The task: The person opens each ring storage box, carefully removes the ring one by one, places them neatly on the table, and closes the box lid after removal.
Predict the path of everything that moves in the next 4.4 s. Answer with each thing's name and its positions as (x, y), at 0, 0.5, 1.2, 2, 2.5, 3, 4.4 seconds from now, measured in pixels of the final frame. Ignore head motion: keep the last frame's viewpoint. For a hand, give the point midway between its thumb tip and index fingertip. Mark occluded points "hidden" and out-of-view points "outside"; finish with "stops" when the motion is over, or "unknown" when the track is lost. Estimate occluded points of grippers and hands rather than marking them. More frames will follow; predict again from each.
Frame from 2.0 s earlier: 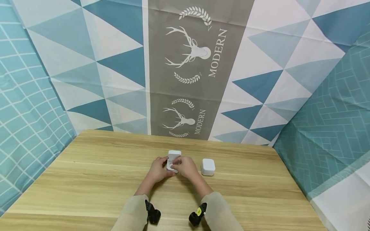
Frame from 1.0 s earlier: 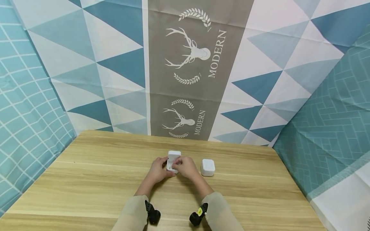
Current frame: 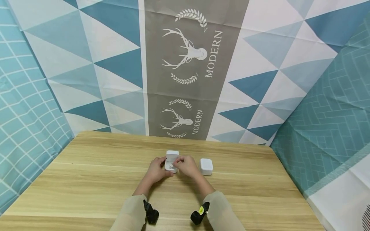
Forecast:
small silver ring: (172, 166) (173, 166) (174, 166) (174, 167) (174, 168) (174, 170) (173, 174)
right hand: (170, 165) (171, 166) (172, 166) (172, 167) (172, 168) (172, 170) (170, 176)

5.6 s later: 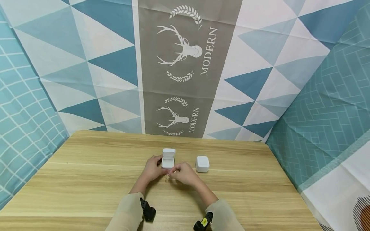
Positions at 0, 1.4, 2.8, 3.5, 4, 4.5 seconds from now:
small silver ring: (167, 176) (166, 182) (164, 184) stops
right hand: (165, 177) (164, 181) (162, 184) stops

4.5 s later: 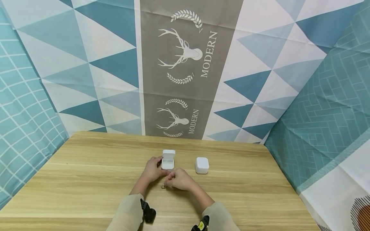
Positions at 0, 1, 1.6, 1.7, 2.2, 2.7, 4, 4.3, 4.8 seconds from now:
right hand: (161, 186) (162, 187) (162, 188) (162, 188) (162, 188) (161, 188) (166, 174) (168, 170) (170, 164)

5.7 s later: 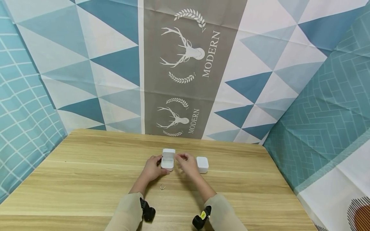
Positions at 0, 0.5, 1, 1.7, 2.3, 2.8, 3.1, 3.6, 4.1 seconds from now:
right hand: (172, 156) (173, 152) (172, 150) (169, 149) (167, 148) stops

